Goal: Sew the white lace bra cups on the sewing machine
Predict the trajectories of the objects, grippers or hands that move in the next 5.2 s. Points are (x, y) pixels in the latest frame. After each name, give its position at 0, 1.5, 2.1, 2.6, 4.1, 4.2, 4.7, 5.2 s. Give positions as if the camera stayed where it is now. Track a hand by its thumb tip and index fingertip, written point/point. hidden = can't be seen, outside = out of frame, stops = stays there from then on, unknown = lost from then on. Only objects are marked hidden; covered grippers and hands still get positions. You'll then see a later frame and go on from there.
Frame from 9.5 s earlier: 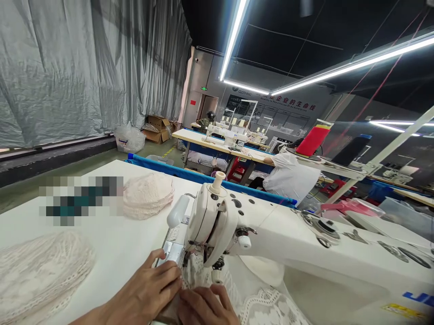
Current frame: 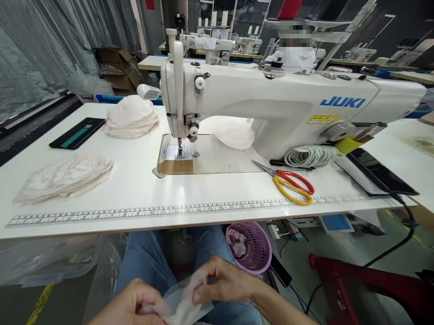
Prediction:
white lace bra cup: (178, 307) (168, 304) (163, 304) (170, 304) (188, 212) (201, 193) (175, 174) (171, 161)
white lace bra cup: (189, 302) (176, 300) (172, 300) (179, 300) (211, 195) (218, 184) (241, 161) (243, 162)
right hand: (195, 306)/(187, 301) outside/(183, 303) outside/(178, 304) (187, 311)/(184, 300) (229, 162)/(223, 186) (235, 150)/(235, 176) (258, 149)/(252, 150) (191, 171)/(195, 173)

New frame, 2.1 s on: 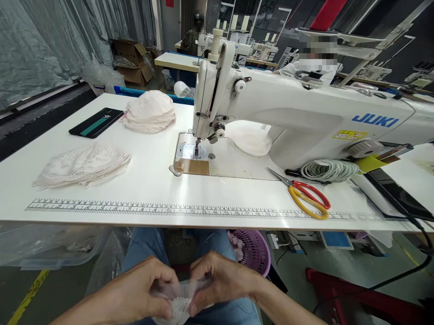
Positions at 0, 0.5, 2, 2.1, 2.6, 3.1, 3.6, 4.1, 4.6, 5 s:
white lace bra cup: (176, 304) (183, 305) (220, 215) (231, 197) (203, 174) (195, 160) (187, 192) (194, 189) (196, 190) (200, 193)
white lace bra cup: (180, 300) (187, 301) (231, 198) (238, 188) (258, 167) stops
left hand: (168, 318)/(175, 306) (184, 309)/(181, 310) (211, 225)/(178, 225) (216, 201)/(190, 204) (201, 149)/(173, 160) (178, 149)/(183, 159) (179, 209)/(190, 216) (184, 205)/(196, 209) unknown
right hand: outside/(190, 306) (204, 315)/(197, 302) (267, 169)/(250, 191) (270, 156)/(260, 183) (284, 157)/(274, 157) (213, 172)/(217, 175) (197, 199)/(192, 202) (206, 199)/(202, 204) (214, 195)/(215, 202) (219, 221)/(215, 224)

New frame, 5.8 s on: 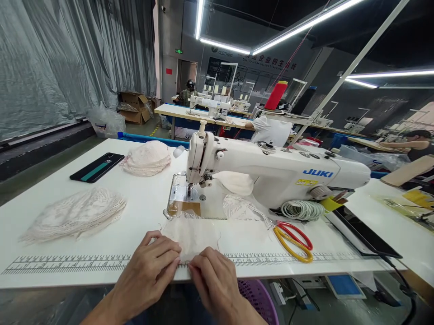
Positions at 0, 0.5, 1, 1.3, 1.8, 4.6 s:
white lace bra cup: (190, 237) (192, 242) (194, 240) (188, 236) (188, 233) (187, 189)
left hand: (177, 254)/(186, 261) (175, 256)/(183, 259) (180, 257)/(188, 261) (181, 252)/(188, 256) (177, 252)/(182, 263) (187, 201)/(191, 200)
right hand: (193, 262)/(191, 268) (219, 276)/(215, 285) (243, 303)/(238, 285) (182, 274)/(186, 264) (192, 261)/(187, 259) (200, 199)/(196, 195)

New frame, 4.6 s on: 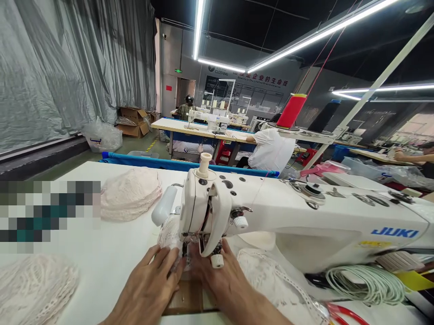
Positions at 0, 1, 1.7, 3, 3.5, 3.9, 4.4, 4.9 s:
white lace bra cup: (178, 246) (179, 247) outside hidden hidden hidden hidden hidden
white lace bra cup: (275, 282) (275, 282) (275, 282) (266, 282) (243, 303) outside hidden hidden
left hand: (177, 270)/(184, 265) (174, 267)/(175, 260) outside unknown
right hand: (198, 263)/(191, 256) (188, 291)/(191, 261) outside outside (236, 303)/(239, 303) unknown

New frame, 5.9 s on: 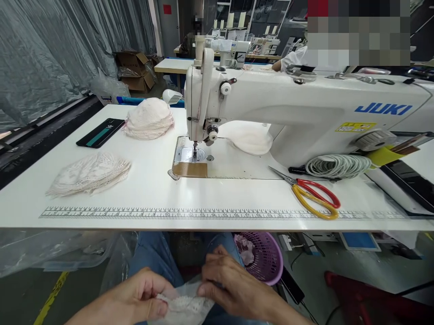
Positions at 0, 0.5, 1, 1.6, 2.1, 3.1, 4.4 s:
white lace bra cup: (183, 307) (177, 305) (179, 307) (174, 307) (181, 304) (194, 279) (195, 292)
white lace bra cup: (189, 305) (182, 303) (184, 305) (178, 305) (185, 302) (198, 278) (200, 290)
left hand: (174, 306)/(182, 309) (169, 300)/(174, 308) (183, 305)/(179, 310) (172, 296)/(173, 308) (176, 298)/(177, 302) (189, 289)/(187, 282) (190, 289)/(188, 306)
right hand: (198, 292)/(212, 298) outside/(177, 288) (194, 313)/(195, 302) (195, 322)/(197, 308) (203, 320)/(200, 308) (201, 300)/(205, 284) (196, 314)/(207, 298)

